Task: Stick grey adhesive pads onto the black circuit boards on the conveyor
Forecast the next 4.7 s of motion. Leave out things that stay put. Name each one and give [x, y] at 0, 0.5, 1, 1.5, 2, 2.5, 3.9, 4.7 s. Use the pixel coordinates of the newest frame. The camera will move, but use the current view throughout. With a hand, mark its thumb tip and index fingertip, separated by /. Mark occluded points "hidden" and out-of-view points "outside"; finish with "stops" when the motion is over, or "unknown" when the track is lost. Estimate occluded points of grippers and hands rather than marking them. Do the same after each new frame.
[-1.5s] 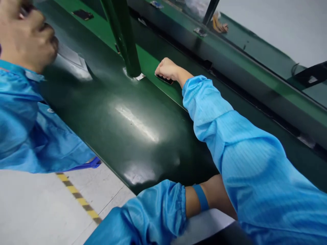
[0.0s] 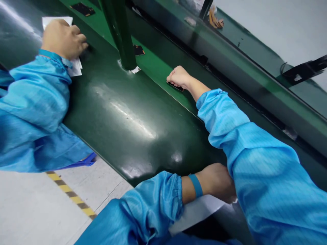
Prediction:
white backing sheet with grey adhesive pads: hidden [208, 205] [214, 177] [183, 175] [185, 175] [183, 178] [186, 177] [185, 183]
right hand: [165, 82]/[169, 80] [169, 91]/[175, 87] unknown

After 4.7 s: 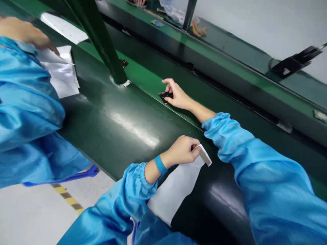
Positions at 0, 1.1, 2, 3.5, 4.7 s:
white backing sheet with grey adhesive pads: [178, 185] [177, 186] [177, 186] [175, 195] [177, 193]
left hand: [199, 150]/[194, 154] [200, 150]/[196, 154] [199, 149]/[194, 153] [202, 158]/[196, 160] [204, 157]/[201, 162]
right hand: [165, 98]/[161, 84] [174, 102]/[168, 96] [183, 108]/[178, 103] [144, 82]/[145, 82] [153, 93]/[156, 91]

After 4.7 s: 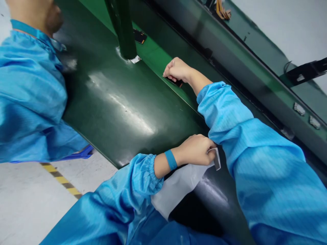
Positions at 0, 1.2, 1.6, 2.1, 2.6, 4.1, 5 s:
white backing sheet with grey adhesive pads: [180, 185] [191, 156] [189, 158] [189, 159] [187, 160] [186, 164] [181, 171]
left hand: [211, 153]/[208, 158] [207, 122]/[201, 125] [210, 129]/[201, 125] [209, 131]/[204, 129] [209, 133]/[204, 131] [211, 136]/[206, 135] [212, 143]/[209, 142]
right hand: [163, 78]/[167, 76] [210, 130]/[211, 126] [214, 132]/[215, 131] [215, 134]/[214, 137] [213, 134]/[213, 130] [214, 131]/[214, 134] [187, 87]/[189, 82]

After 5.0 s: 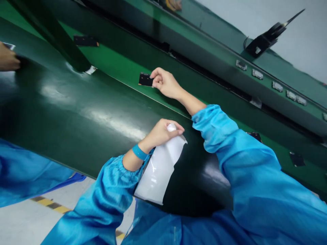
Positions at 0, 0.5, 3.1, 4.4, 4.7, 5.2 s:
white backing sheet with grey adhesive pads: [160, 166] [160, 168] hidden [162, 181] [164, 168] [166, 156]
right hand: [153, 85]/[153, 79] [146, 88]/[143, 82] [122, 67]/[121, 68] [135, 80]/[139, 78] [140, 81]/[151, 82] [179, 123]/[180, 122]

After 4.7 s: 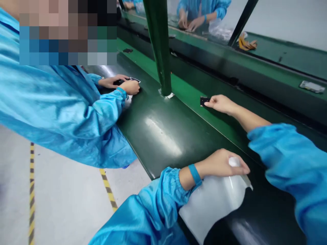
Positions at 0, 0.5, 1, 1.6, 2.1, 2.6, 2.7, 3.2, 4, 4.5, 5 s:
white backing sheet with grey adhesive pads: [212, 201] [218, 188] [213, 185] [213, 188] [211, 196] [212, 214] [210, 213] [210, 213] [209, 214] [209, 212] [210, 207]
left hand: [253, 178]/[250, 173] [239, 153]/[238, 148] [238, 155]/[234, 151] [237, 158]/[234, 154] [242, 167]/[243, 166] [254, 203]/[260, 204] [256, 207]/[263, 207] unknown
right hand: [204, 105]/[214, 107] [243, 158]/[243, 157] [248, 160]/[243, 158] [245, 161]/[246, 159] [247, 136]/[258, 128] [178, 86]/[182, 79] [176, 87]/[179, 80] [179, 88]/[179, 82] [186, 94]/[188, 88] [190, 97]/[192, 85] [202, 102]/[204, 83]

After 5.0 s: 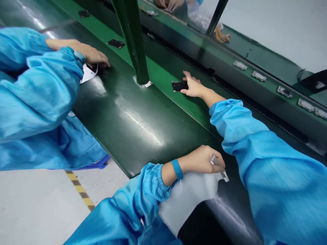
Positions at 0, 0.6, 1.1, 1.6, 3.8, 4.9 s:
white backing sheet with grey adhesive pads: [189, 194] [199, 185] [198, 182] [195, 180] hidden [186, 189]
left hand: [223, 171]/[224, 171] [217, 145]/[217, 144] [217, 142]/[214, 142] [216, 144]/[212, 146] unknown
right hand: [181, 93]/[182, 73] [214, 129]/[213, 118] [217, 141]/[221, 132] [207, 127]/[207, 121] [154, 77]/[151, 69] [218, 121]/[223, 109]

